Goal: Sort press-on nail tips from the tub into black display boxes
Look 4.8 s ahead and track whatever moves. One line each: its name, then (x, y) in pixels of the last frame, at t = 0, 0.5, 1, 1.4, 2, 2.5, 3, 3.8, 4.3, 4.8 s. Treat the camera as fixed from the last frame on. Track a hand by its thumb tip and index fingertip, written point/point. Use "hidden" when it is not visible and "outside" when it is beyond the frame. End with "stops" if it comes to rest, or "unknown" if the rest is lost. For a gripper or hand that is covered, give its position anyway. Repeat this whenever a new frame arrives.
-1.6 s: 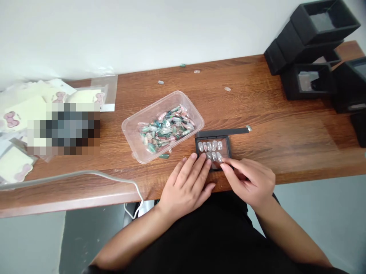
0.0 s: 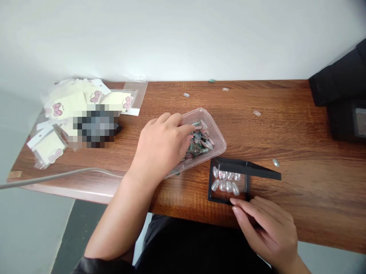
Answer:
silver press-on nail tip: hidden hidden hidden hidden outside outside outside (265, 225) (243, 189) (241, 187)
left hand: (189, 137)/(192, 132) (193, 137)/(192, 137) (184, 136)/(183, 134) (183, 145)/(195, 123) outside outside outside (234, 255)/(241, 248) (220, 206)/(228, 197) (221, 207)/(227, 195)
right hand: (238, 205)/(234, 204) (238, 204)/(234, 204) (235, 202)/(233, 202) (235, 202)/(233, 202) (270, 228)/(259, 214) outside/(253, 259) outside (253, 227)/(253, 212) (247, 191)/(245, 181) (247, 191)/(241, 181)

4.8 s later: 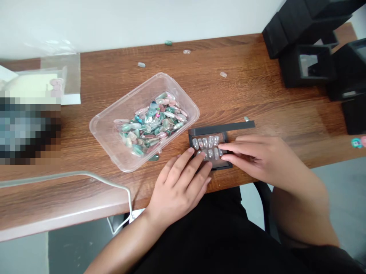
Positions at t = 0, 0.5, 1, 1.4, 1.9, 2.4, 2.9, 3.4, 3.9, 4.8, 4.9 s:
black display box with silver nail tips: (210, 147) (210, 147) (210, 147) (210, 147) (211, 149) (209, 153) (207, 153) (207, 153) (208, 159) (193, 191) (191, 191)
left hand: (206, 178)/(210, 165) (207, 177)/(213, 163) (205, 178)/(212, 161) (207, 179)/(211, 163) (203, 172)/(196, 149) (206, 176)/(185, 141) (205, 174)/(205, 157) (210, 176)/(212, 155) (216, 185)/(221, 166) (185, 220)/(199, 205) (180, 216)/(194, 202)
right hand: (226, 155)/(220, 148) (225, 156)/(220, 149) (224, 155)/(219, 147) (251, 145)/(252, 149) (239, 134)/(229, 125) (243, 159)/(233, 153) (225, 171)/(226, 169) (223, 170)/(232, 170) (220, 177)/(239, 177) (206, 212)/(218, 210) (205, 210)/(210, 209)

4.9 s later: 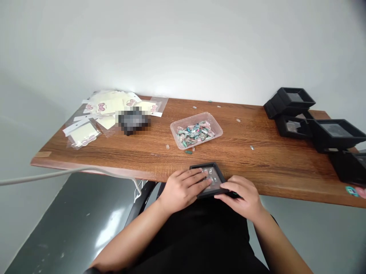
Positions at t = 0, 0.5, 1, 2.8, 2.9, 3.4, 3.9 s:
black display box with silver nail tips: (208, 180) (210, 168) (212, 166) (142, 146) (132, 134) (127, 118) (133, 123)
left hand: (200, 188)/(211, 180) (213, 189)/(215, 174) (217, 187)/(216, 168) (142, 148)/(140, 145) (130, 136)/(129, 132) (127, 126)/(128, 114) (143, 136)/(133, 116)
right hand: (217, 192)/(221, 190) (218, 179)/(221, 172) (219, 177)/(224, 167) (225, 179)/(216, 160) (226, 176)/(215, 161) (224, 172)/(213, 163) (225, 172)/(211, 163)

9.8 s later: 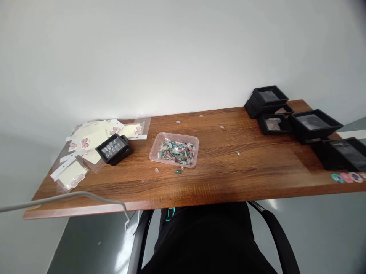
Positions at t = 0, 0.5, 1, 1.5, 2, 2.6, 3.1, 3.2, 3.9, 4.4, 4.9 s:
empty black display box: (274, 123) (274, 123) (273, 121) (260, 127) (252, 68) (237, 55) (253, 29) (259, 39) (230, 64) (223, 70) (251, 66)

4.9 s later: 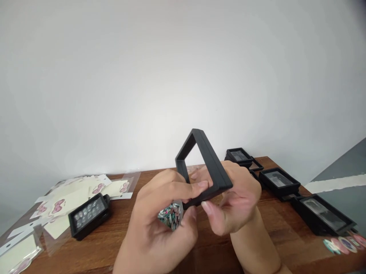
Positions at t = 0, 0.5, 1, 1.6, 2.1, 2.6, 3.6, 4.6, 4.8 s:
empty black display box: (202, 168) (192, 166) (183, 160) (188, 175) (189, 154) (231, 146) (216, 197) (202, 191) (202, 191)
left hand: (190, 206)/(204, 199) (192, 190)/(190, 188) (183, 185)/(181, 179) (167, 176)/(159, 180) (172, 176)/(161, 179) (215, 174)/(211, 171) outside outside outside
right hand: (197, 204)/(192, 199) (200, 183)/(203, 191) (186, 182)/(191, 190) (240, 171)/(232, 188) (221, 156)/(224, 159) (260, 142)/(272, 136) (214, 185)/(213, 175) (177, 208)/(177, 215) (172, 210)/(175, 215)

